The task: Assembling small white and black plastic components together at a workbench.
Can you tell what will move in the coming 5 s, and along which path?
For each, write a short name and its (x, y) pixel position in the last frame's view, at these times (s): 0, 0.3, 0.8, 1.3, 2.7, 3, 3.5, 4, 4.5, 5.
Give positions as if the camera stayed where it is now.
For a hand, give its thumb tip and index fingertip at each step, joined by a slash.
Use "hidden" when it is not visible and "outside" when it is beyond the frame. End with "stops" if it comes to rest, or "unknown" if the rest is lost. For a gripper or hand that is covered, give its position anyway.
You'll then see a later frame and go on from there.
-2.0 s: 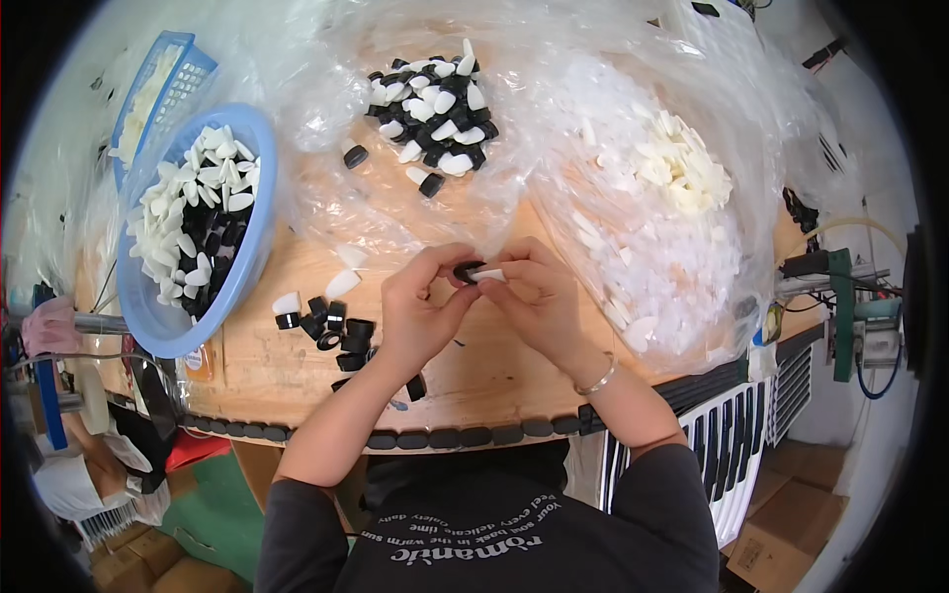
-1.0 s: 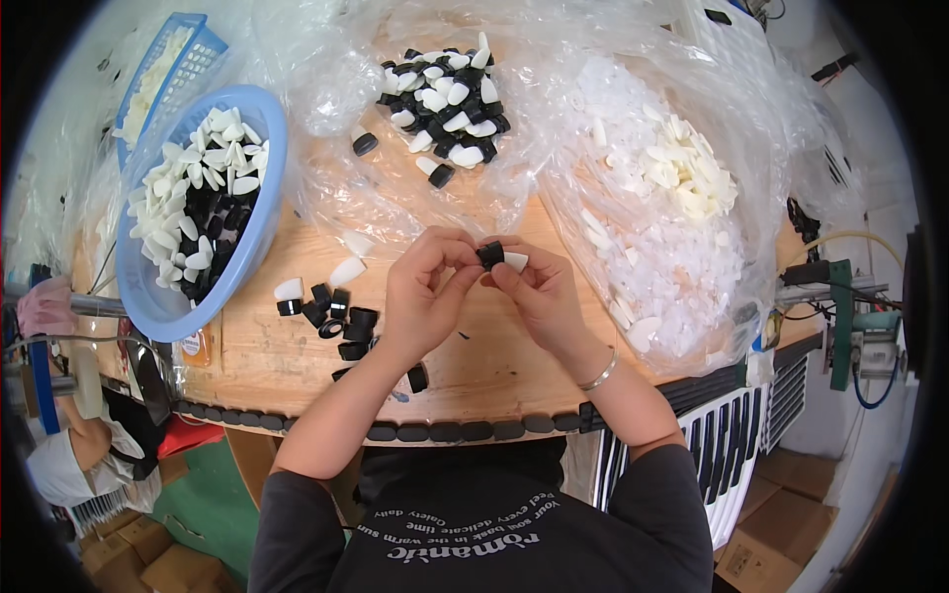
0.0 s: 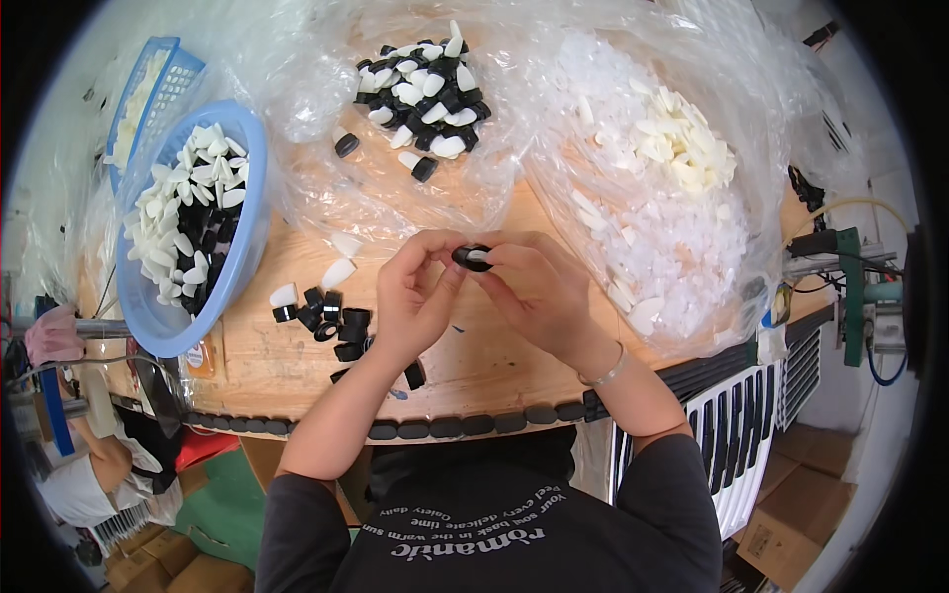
black plastic ring: (472, 258) (469, 258) (470, 255) (472, 253) (468, 244) (468, 245) (476, 259) (473, 261) (475, 270) (470, 283)
white plastic tip: (479, 255) (478, 258) (481, 251) (483, 254) (478, 242) (480, 242) (487, 256) (476, 260) (473, 270) (469, 281)
left hand: (460, 263)/(462, 247) (458, 264)/(460, 248) (453, 261)/(453, 250) (453, 261)/(453, 252) (452, 260)/(450, 251) (452, 259)/(450, 252) (452, 269)/(457, 258) (461, 270)/(463, 254) (456, 285)/(461, 273) (454, 288)/(464, 271)
right hand: (482, 272)/(492, 252) (479, 272)/(482, 262) (485, 269)/(489, 247) (486, 267)/(490, 251) (486, 259)/(490, 241) (484, 259)/(487, 243) (480, 280)/(486, 261) (476, 274)/(483, 260) (476, 293)/(479, 270) (477, 301)/(479, 286)

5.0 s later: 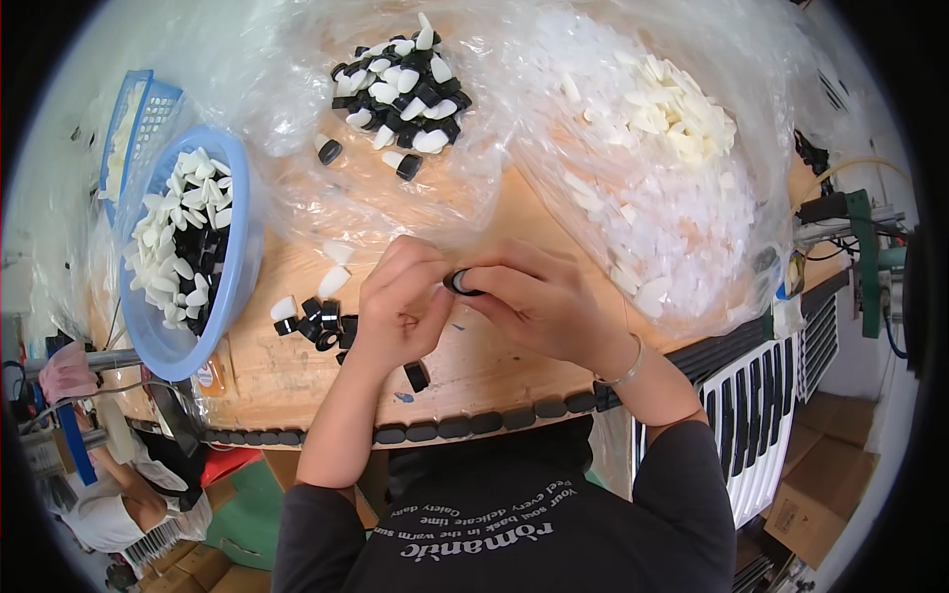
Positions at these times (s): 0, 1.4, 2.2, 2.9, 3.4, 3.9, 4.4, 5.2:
black plastic ring: (461, 282) (420, 256) (464, 266) (461, 268) (472, 285) (408, 252) (476, 309) (489, 307)
white plastic tip: (460, 280) (420, 256) (461, 266) (460, 268) (433, 260) (408, 252) (480, 331) (475, 297)
black plastic ring: hidden (400, 274) hidden hidden hidden (398, 280) (378, 283) (350, 289)
translucent plastic insert: hidden hidden (480, 265) (461, 269) (433, 260) (408, 252) hidden hidden
left hand: (447, 287)/(454, 269) (434, 273)/(411, 226) (468, 274)/(448, 245) (452, 275)/(443, 241) (467, 285)/(467, 256) (421, 258)/(407, 223) (384, 232)/(377, 202) (504, 319)/(471, 299)
right hand: (470, 300)/(468, 285) (617, 190)/(618, 174) (494, 266)/(509, 258) (473, 280)/(469, 245) (472, 285)/(462, 273) (575, 163)/(570, 152) (616, 130)/(607, 115) (591, 120)/(586, 117)

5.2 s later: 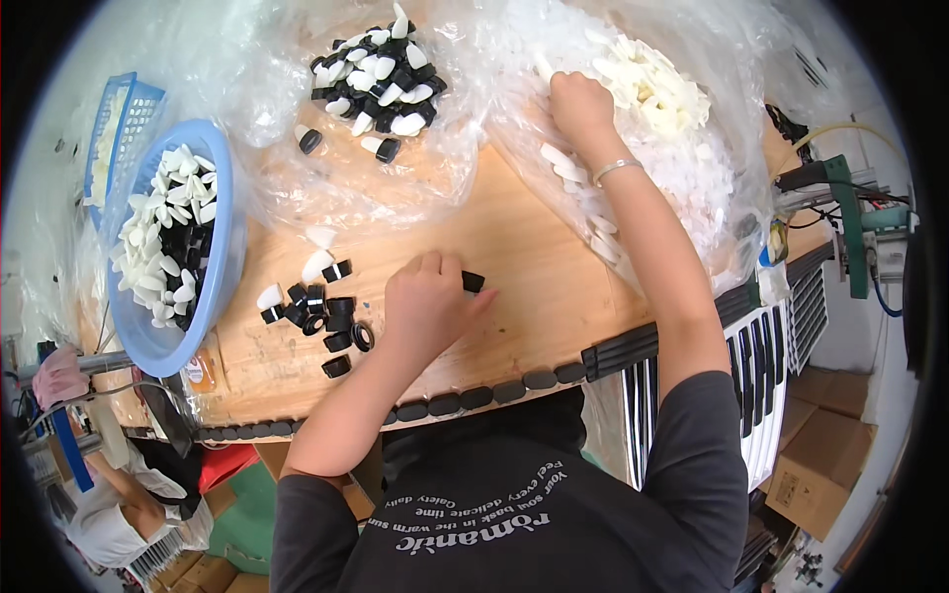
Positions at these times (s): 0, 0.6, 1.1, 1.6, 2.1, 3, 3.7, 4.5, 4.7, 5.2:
black plastic ring: (472, 282) (453, 243) (425, 225) (392, 203) (308, 188) (417, 236) (419, 219) hidden hidden hidden
white plastic tip: (457, 270) (450, 243) (412, 242) (382, 225) (305, 198) hidden (398, 233) hidden hidden hidden
black plastic ring: (337, 271) (337, 271) (337, 271) (337, 271) (337, 271) (337, 271) (337, 271) (337, 271) (337, 271) (361, 273)
white plastic tip: (316, 265) (316, 265) (316, 265) (316, 265) (316, 265) (316, 265) (316, 265) (316, 265) (344, 253) (423, 225)
left hand: (488, 294)/(454, 275) (457, 267)/(450, 223) (436, 248)/(415, 206) (410, 221)/(381, 187) (324, 198)/(294, 171) (428, 251)/(409, 205) (429, 234)/(407, 190) (314, 276)/(307, 265) (330, 268)/(327, 256) (373, 288)/(368, 263)
right hand: (565, 99)/(560, 96) (552, 97)/(553, 78) (441, 234)/(435, 217) (460, 249)/(452, 230) (360, 268)/(350, 257) (426, 224)/(427, 216) (423, 221)/(419, 200) (389, 196)/(389, 170) (364, 257)/(358, 236) (428, 228)/(426, 216)

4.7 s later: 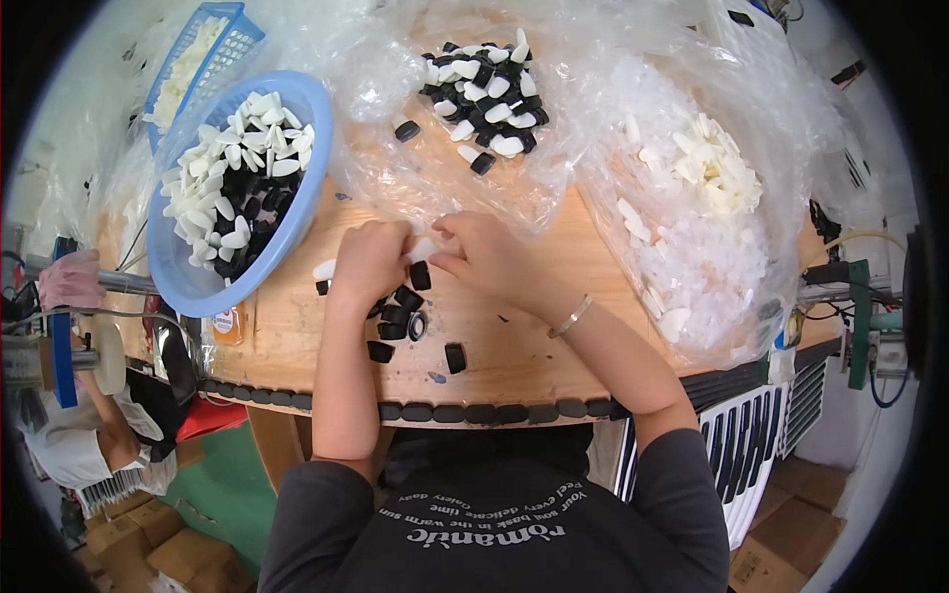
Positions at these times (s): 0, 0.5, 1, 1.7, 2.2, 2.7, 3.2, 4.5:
black plastic ring: (420, 276) (438, 271) (505, 244) (501, 234) (507, 238) (508, 227) stops
white plastic tip: (421, 249) (506, 243) (516, 236) (531, 231) (528, 241) (530, 233) stops
left hand: (394, 260)/(394, 248) (434, 290)/(437, 265) (505, 263)/(507, 233) (486, 257)/(488, 230) (494, 261)/(486, 240) (489, 250)/(493, 237) (494, 246)/(494, 234) (493, 250)/(497, 242)
right hand: (437, 258)/(435, 237) (505, 248)/(505, 236) (516, 235)/(509, 234) (522, 238)/(523, 228) (509, 252)/(498, 242) (519, 234)/(501, 224) (517, 241)/(502, 227) (520, 245)/(509, 229)

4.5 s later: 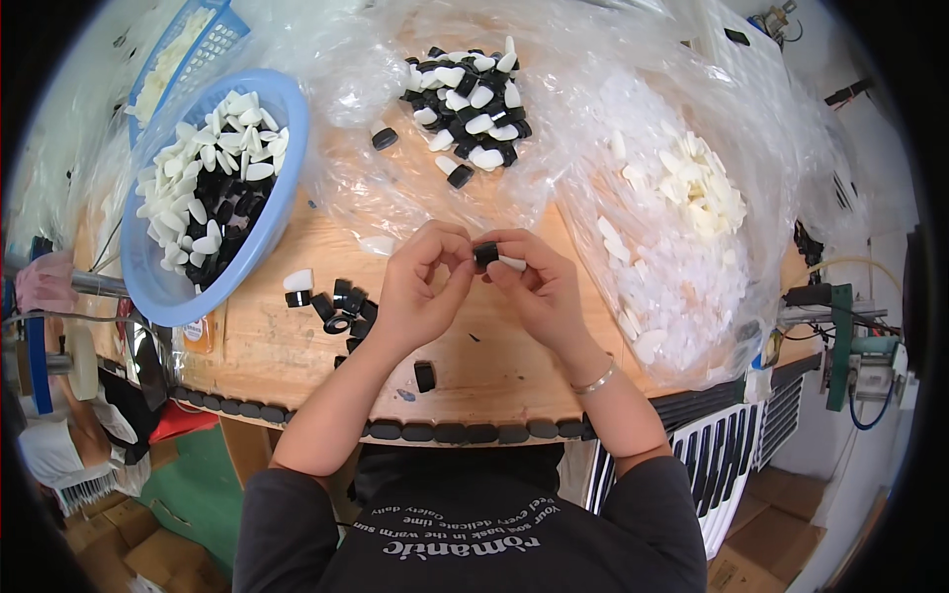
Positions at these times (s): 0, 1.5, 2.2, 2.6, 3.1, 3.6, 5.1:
black plastic ring: (485, 255) (490, 274) (484, 280) (488, 286) (500, 271) (481, 273) (483, 261)
white plastic tip: (512, 262) (493, 272) (485, 278) (486, 282) (500, 271) (481, 273) (487, 260)
left hand: (468, 268)/(473, 260) (473, 286)/(481, 267) (473, 285)/(479, 273) (467, 285)/(481, 273) (478, 283)/(488, 246) (471, 283)/(473, 240) (480, 274)/(486, 237)
right hand: (496, 265)/(485, 247) (490, 287)/(506, 270) (490, 293)/(500, 279) (494, 301)/(502, 285) (494, 290)/(506, 274) (480, 292)/(503, 273) (537, 271)/(538, 261)

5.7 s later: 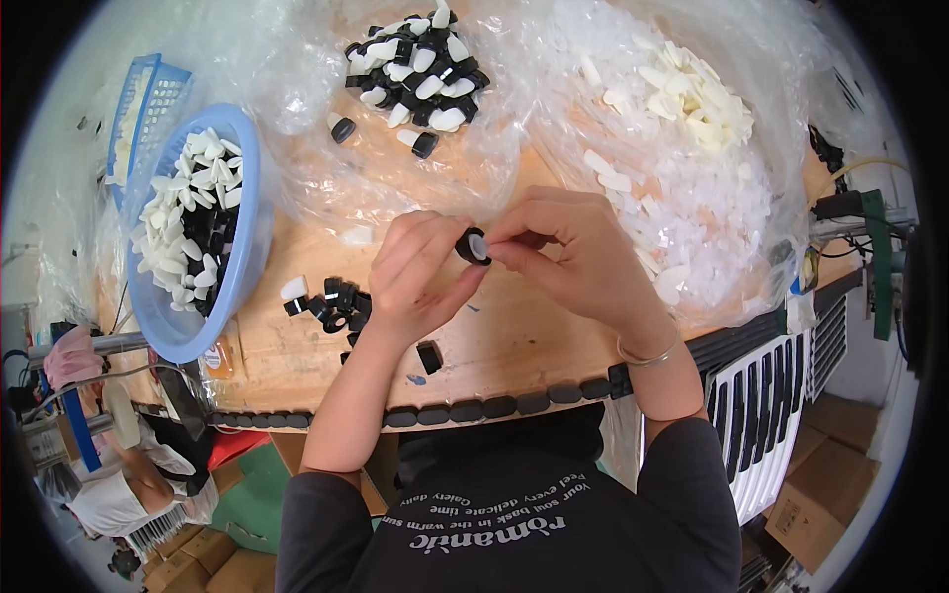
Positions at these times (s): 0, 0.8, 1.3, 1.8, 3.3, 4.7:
black plastic ring: (473, 246) (453, 245) (454, 247) (426, 227) (447, 232) (487, 223)
white plastic tip: (476, 246) (455, 247) (454, 246) (426, 227) hidden (460, 229)
translucent plastic insert: (479, 248) (456, 248) (456, 246) (426, 227) hidden hidden
left hand: (475, 259)/(468, 221) (453, 261)/(444, 212) (465, 260)/(452, 216) (441, 245)/(424, 205) (455, 249)/(442, 209) (439, 228)/(442, 240)
right hand: (503, 247)/(500, 241) (468, 248)/(447, 218) (456, 253)/(441, 233) (469, 220)/(457, 209) (465, 240)/(469, 233) (489, 221)/(478, 204)

